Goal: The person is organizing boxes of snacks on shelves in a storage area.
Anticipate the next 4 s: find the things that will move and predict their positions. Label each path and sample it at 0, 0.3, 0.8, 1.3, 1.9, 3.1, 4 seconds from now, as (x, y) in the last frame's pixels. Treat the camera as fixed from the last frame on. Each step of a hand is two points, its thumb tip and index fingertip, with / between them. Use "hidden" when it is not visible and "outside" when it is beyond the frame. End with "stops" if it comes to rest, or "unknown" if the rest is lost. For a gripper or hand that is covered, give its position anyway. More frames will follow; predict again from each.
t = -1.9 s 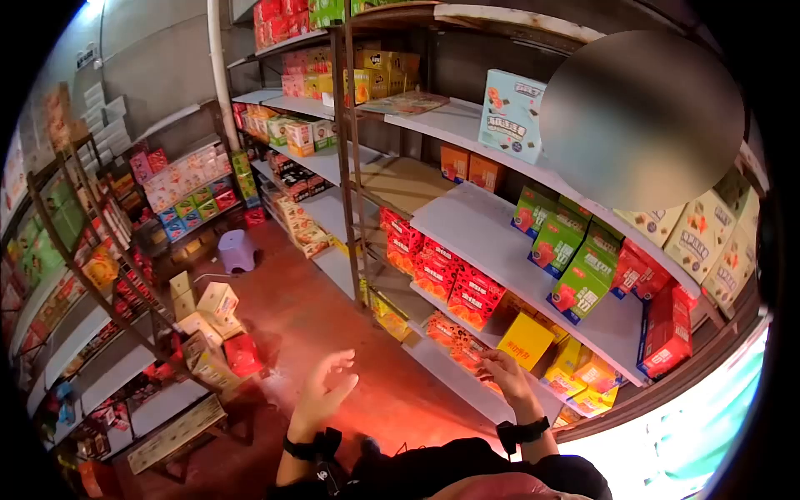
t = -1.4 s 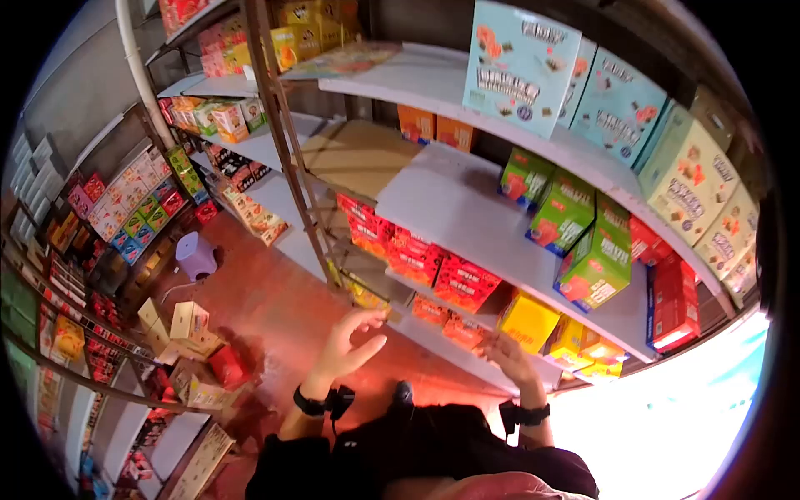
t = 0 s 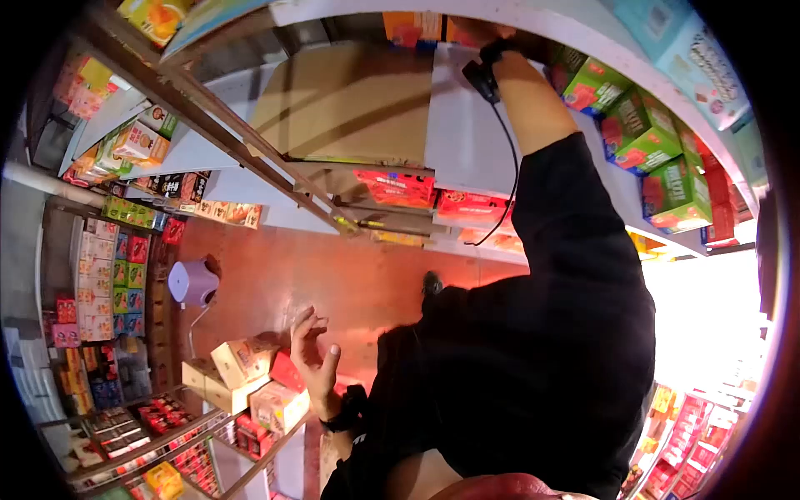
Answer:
orange snack box: (469, 31) (464, 36) (498, 37) (512, 65) (479, 47) stops
orange snack box: (412, 27) (412, 27) (412, 27) (412, 27) (400, 31) (401, 44) (401, 44)
left hand: (336, 345)/(313, 316) (315, 315)/(298, 285) (275, 304)/(271, 274) (293, 299)/(307, 265) (240, 340)/(254, 303) (233, 309)/(226, 275) (142, 267)/(139, 260)
right hand: (452, 15)/outside (469, 17)/(480, 5) (523, 33)/(531, 25) (516, 48)/(524, 44) (412, 16)/outside (425, 113)/(415, 78) (345, 254)/(330, 236)

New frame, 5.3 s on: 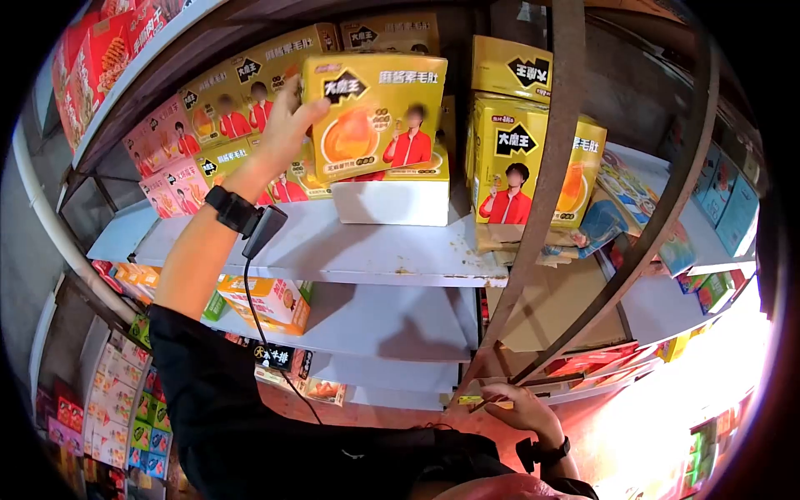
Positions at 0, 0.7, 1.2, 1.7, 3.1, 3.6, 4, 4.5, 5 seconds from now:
yellow snack box: (372, 115) (397, 115) (352, 115) (233, 197) (245, 198) stops
yellow snack box: (391, 194) (391, 194) (391, 194) (391, 194) (383, 177) (399, 147) (393, 155) stops
yellow snack box: (512, 69) (512, 69) (512, 69) (512, 69) (512, 69) (512, 69) (512, 69) (517, 74) (496, 55)
left hand: (331, 90)/(318, 77) (360, 102)/(337, 52) (332, 109)/(330, 55) (216, 195)/(226, 147) (369, 162)/(373, 116) (387, 138)/(375, 102) (447, 83)/(425, 71) (499, 33)/(494, 70) (455, 44)/(464, 41)
right hand: (493, 408)/(487, 389) (484, 408)/(482, 387) (466, 395)/(462, 379) (324, 308)/(349, 255) (396, 330)/(406, 248) (445, 379)/(452, 310) (459, 385)/(460, 324) (516, 424)/(522, 361) (518, 413)/(514, 348)

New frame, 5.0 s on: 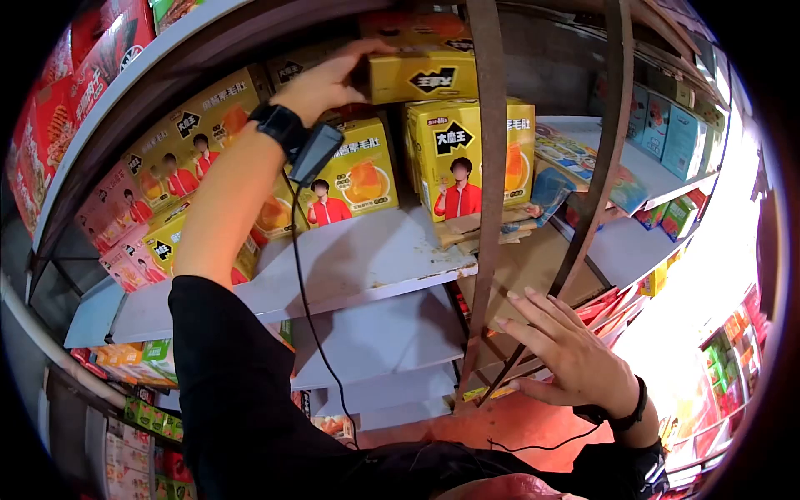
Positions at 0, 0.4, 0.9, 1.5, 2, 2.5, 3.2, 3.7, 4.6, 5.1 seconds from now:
yellow snack box: (420, 62) (336, 81) (275, 237) (293, 174) (323, 77) (316, 81) (312, 100) stops
yellow snack box: (472, 160) (472, 160) (472, 160) (472, 160) (472, 160) (472, 160) (472, 160) (456, 157) (285, 229) (335, 201)
left hand: (381, 60)/(388, 56) (293, 58)/(305, 67) (238, 215)/(264, 91) (213, 221)/(204, 162) (293, 110)/(271, 89) (303, 145)/(318, 96) (388, 164)/(361, 116) (444, 171)/(425, 155) (246, 234)/(249, 165) (301, 201)/(310, 140)
right hand: (529, 379)/(505, 320) (480, 362)/(462, 306) (339, 245)/(308, 152) (321, 167)/(358, 118) (355, 61)/(368, 63) (353, 72)/(380, 61) (548, 128)/(528, 117) (545, 123)/(510, 138) (476, 212)/(488, 143) (404, 247)/(388, 200)

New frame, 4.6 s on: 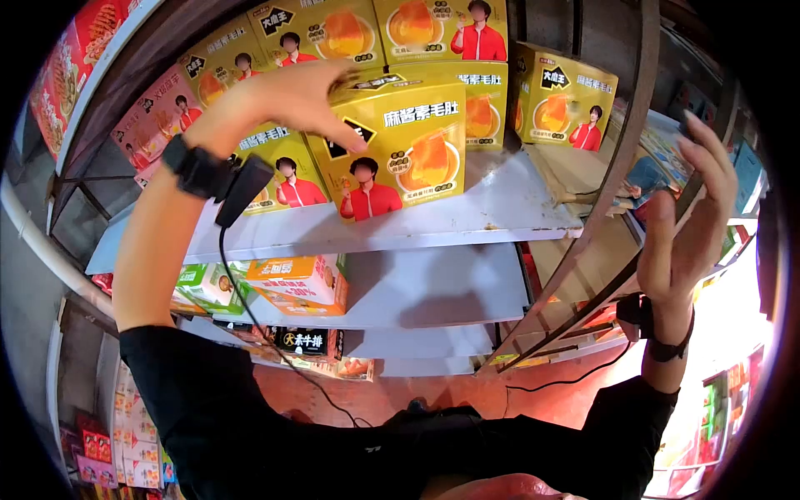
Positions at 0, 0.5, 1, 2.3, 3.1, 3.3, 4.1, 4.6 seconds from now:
yellow snack box: (275, 172) (275, 172) (275, 172) (313, 148) (347, 144) stops
yellow snack box: (394, 147) (452, 129) (471, 125) (460, 133) stops
yellow snack box: (565, 100) (565, 100) (565, 100) (565, 100) (569, 106) (559, 102) (589, 62) (587, 19)
left hand: (354, 144)/(358, 69) (424, 119)/(438, 58) (411, 110)/(416, 62) (336, 128)/(323, 73) (563, 76)/(561, 43) (557, 89)/(542, 54) (573, 70)/(557, 38) (566, 28)/outside
right hand: (665, 184)/(690, 133) (567, 194)/(568, 141) (489, 213)/(488, 159) (363, 116)/(357, 64) (623, 71)/(614, 76) (602, 60)/(593, 79) (712, 83)/(666, 53) unknown

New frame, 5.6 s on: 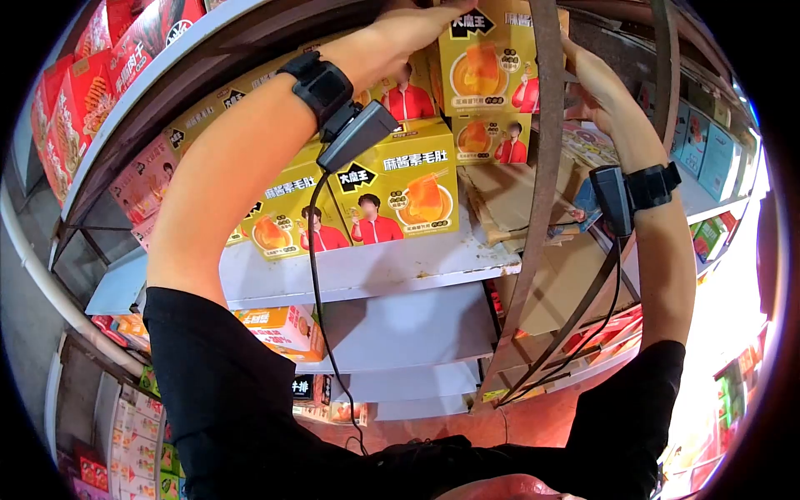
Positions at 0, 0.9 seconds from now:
yellow snack box: (496, 60) (394, 83)
left hand: (474, 4)/outside (328, 23)/(328, 37)
right hand: (557, 37)/(547, 46) (515, 14)/(454, 52)

